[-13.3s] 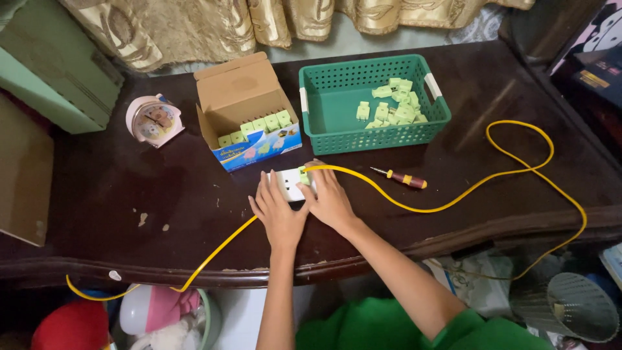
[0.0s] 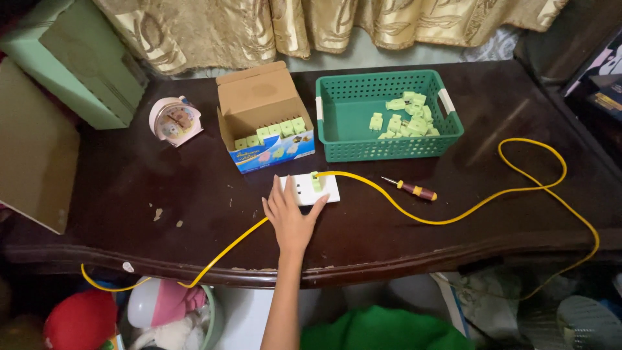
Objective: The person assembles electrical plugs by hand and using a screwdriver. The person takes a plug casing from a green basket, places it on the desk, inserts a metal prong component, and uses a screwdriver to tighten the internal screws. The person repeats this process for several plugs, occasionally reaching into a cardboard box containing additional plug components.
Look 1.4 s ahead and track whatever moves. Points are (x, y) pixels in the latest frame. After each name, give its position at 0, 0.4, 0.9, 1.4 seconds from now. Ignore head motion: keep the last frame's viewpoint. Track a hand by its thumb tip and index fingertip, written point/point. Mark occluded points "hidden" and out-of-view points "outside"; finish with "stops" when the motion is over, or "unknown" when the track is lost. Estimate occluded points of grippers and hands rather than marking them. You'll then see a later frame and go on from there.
right hand: (572, 140)/(579, 108) (548, 140)/(554, 108) (455, 337)/(443, 316) (303, 313)/(286, 290)

